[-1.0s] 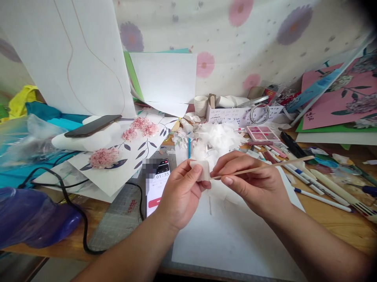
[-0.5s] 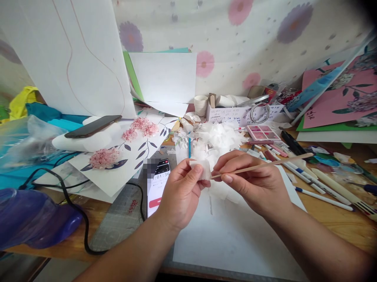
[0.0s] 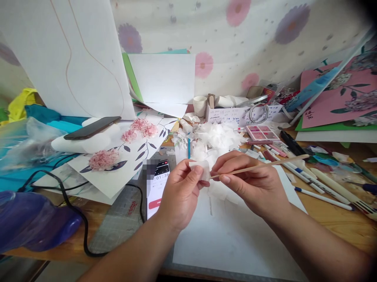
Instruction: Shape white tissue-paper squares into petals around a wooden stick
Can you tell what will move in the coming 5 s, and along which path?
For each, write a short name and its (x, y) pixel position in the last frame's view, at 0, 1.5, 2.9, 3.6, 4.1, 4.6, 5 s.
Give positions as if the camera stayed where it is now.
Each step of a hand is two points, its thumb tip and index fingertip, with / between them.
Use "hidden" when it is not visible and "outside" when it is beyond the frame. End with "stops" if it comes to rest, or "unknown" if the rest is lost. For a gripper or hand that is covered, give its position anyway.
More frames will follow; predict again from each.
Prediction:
flat wooden stick: (260, 167) (254, 152) (254, 152) (259, 150) stops
white tissue-paper square: (201, 170) (209, 169) (211, 173) stops
left hand: (201, 165)/(203, 171) (203, 169)/(201, 175) (210, 174)/(207, 168) stops
right hand: (219, 178)/(218, 181) (223, 166)/(224, 167) (231, 165)/(233, 166) (234, 164)/(235, 163) stops

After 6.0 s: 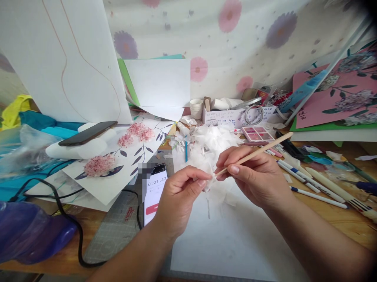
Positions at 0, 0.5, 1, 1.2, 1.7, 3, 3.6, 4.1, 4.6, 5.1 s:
flat wooden stick: (254, 154) (255, 155) (256, 155) (257, 156) (257, 155) (259, 157) (260, 157) stops
right hand: (229, 169)/(229, 167) (229, 170)/(229, 168) (230, 173)/(230, 169) (231, 173)/(230, 170) (230, 174)/(231, 172) (226, 174)/(228, 174) (226, 173)/(227, 174) stops

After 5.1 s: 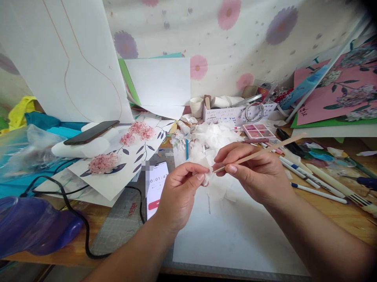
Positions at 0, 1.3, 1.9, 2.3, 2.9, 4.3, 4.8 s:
flat wooden stick: (259, 153) (262, 155) (260, 156) (259, 166) (253, 177) (254, 163) (253, 174)
white tissue-paper square: (207, 176) (207, 176) (203, 174) (201, 166) stops
right hand: (224, 170)/(224, 171) (222, 169)/(219, 172) (221, 169)/(219, 174) (216, 171)/(213, 173) (212, 175)/(207, 179) (215, 172)/(214, 174) (211, 176)/(209, 177)

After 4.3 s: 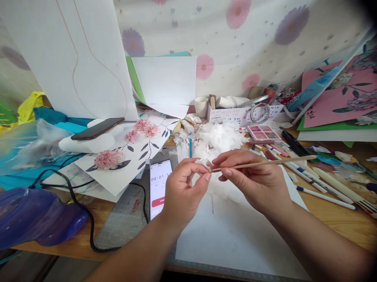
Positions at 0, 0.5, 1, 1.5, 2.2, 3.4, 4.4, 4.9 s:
flat wooden stick: (263, 163) (261, 174) (251, 155) (253, 155) (258, 139) (277, 154) (258, 142) (246, 138)
left hand: (207, 174)/(210, 177) (206, 173)/(205, 174) (208, 174)/(205, 179) (210, 174)/(206, 181) (204, 175)/(201, 180) (206, 175)/(207, 166) (201, 173)/(203, 163) (209, 189)/(218, 186)
right hand: (221, 171)/(221, 173) (217, 175)/(215, 176) (222, 166)/(222, 165) (221, 166)/(223, 167) (237, 140)/(237, 144) (233, 163)/(236, 165) (230, 150)/(231, 151) (220, 150)/(220, 153)

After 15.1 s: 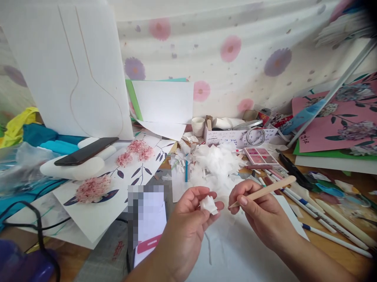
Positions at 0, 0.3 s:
flat wooden stick: (262, 193) (271, 209)
left hand: (213, 210)/(209, 193) (218, 209)/(214, 203)
right hand: (238, 198)/(237, 201) (238, 212)/(235, 210)

